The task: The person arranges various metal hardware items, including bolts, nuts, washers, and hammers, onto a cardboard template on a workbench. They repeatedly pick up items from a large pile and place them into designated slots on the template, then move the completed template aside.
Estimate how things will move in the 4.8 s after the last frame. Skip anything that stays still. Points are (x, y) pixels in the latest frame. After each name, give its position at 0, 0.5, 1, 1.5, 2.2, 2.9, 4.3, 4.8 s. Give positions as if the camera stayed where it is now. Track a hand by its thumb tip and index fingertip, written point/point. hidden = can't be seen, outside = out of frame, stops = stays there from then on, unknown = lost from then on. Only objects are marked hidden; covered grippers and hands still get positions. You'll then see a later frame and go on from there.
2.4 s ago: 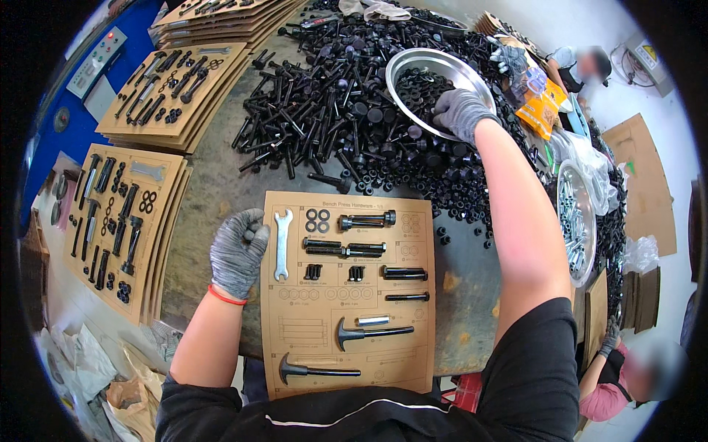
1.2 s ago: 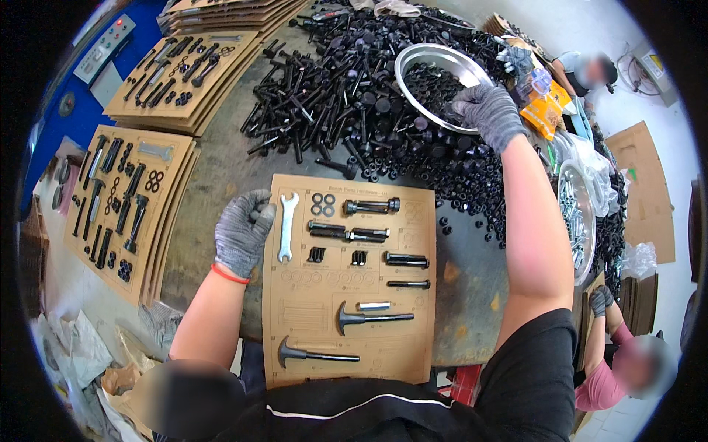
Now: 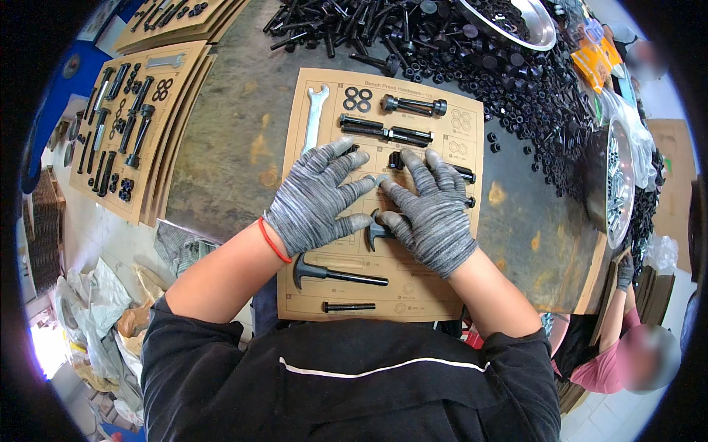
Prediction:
left hand: (362, 222)/(367, 180) (369, 224)/(381, 181) (356, 219)/(367, 173) (359, 213)/(365, 169) (375, 231)/(389, 183) (379, 237)/(395, 182) (333, 33)/(313, 28) (266, 84)/(252, 83)
right hand: (386, 215)/(389, 184) (398, 217)/(402, 184) (481, 20)/(479, 11) (517, 23)/(518, 19) (416, 186)/(415, 182) (412, 190)/(418, 184) outside (390, 58)/(394, 51)

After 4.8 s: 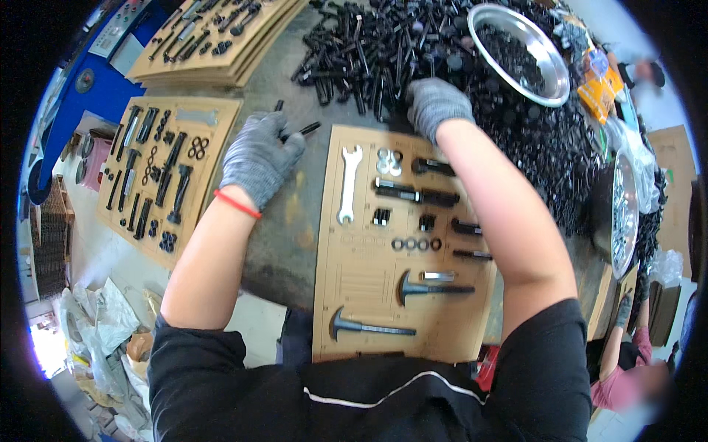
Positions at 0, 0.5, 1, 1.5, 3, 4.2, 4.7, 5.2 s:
pair of long black bolts: (293, 122) (277, 220) (363, 285) (360, 271) (355, 280) stops
pair of long black bolts: hidden (524, 266) (517, 289) (366, 296) (354, 292) stops
left hand: (296, 137)/(280, 133) (276, 246)/(266, 236) (344, 291)/(345, 266) (352, 292)/(345, 257) (360, 355)/(354, 345) (255, 232)/(249, 227) (260, 229)/(253, 224) (278, 234)/(268, 227)
right hand: (414, 109)/(417, 100) (535, 244)/(536, 241) (515, 297)/(520, 294) (381, 298)/(384, 277) (399, 352)/(402, 342) (593, 209)/(597, 205) (571, 200)/(563, 180) (599, 245)/(603, 238)

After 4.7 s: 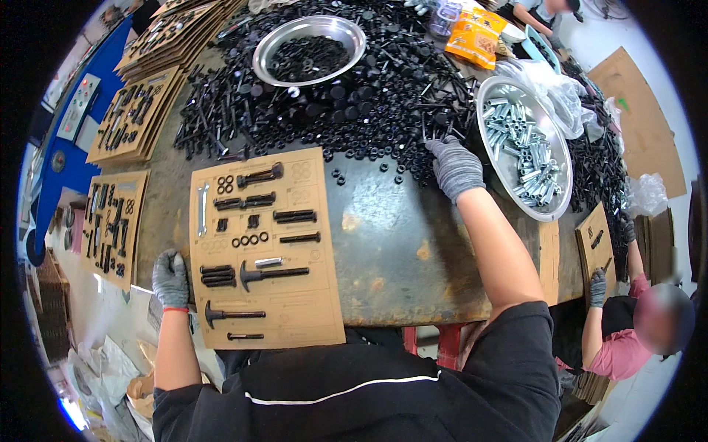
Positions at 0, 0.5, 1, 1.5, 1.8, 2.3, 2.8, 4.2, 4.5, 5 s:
long black bolt: hidden (489, 202) (409, 255) (305, 292) (304, 294) (281, 302) stops
left hand: (177, 256)/(174, 254) (181, 255)/(177, 252) (184, 252)/(181, 251) (185, 255)/(183, 253) (186, 257)/(184, 254) (187, 256)/(185, 253) (191, 258)/(186, 250) (177, 246)/(174, 241) (161, 227)/(157, 219) (363, 220)/(361, 201)
right hand: (444, 159)/(428, 143) (479, 191)/(483, 181) (415, 268)/(424, 260) (324, 294)/(319, 285) (325, 295)/(319, 285) (238, 300)/(219, 289) (243, 296)/(233, 281) (349, 179)/(354, 163) (364, 228)/(386, 195) (384, 226)/(385, 209)

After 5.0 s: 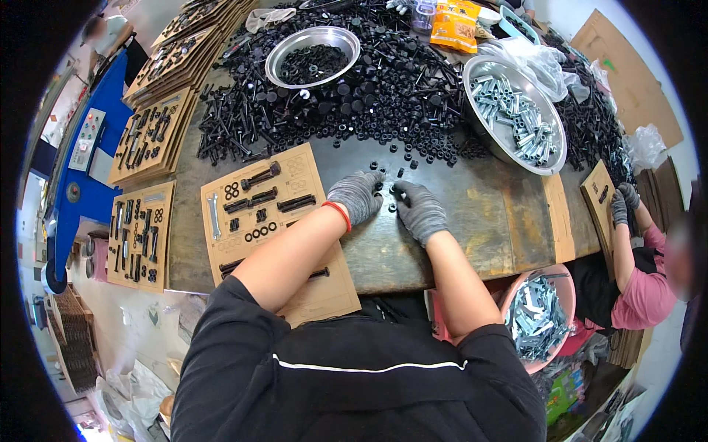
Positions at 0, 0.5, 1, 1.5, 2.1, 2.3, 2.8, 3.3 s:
pair of black nuts: (377, 188) (377, 188) (335, 178) (295, 170) stops
pair of black nuts: (397, 193) (395, 197) (390, 210) (316, 169) (299, 165) stops
small bunch of black nuts: hidden hidden hidden hidden hidden (387, 176) (376, 176) (311, 200)
small bunch of black nuts: hidden hidden hidden hidden (411, 179) (405, 178) (404, 165) (405, 201)
left hand: (379, 198)/(375, 183) (376, 204)/(373, 186) (375, 222)/(372, 205) (297, 177)/(291, 165) (367, 190)/(359, 170) (392, 183)/(383, 171) (380, 180)/(375, 173) (304, 208)/(302, 198)
right hand: (399, 202)/(398, 187) (390, 205)/(393, 198) (388, 222)/(392, 212) (318, 179)/(321, 169) (406, 181)/(414, 171) (402, 186)/(408, 178) (397, 166)/(404, 162) (400, 204)/(401, 196)

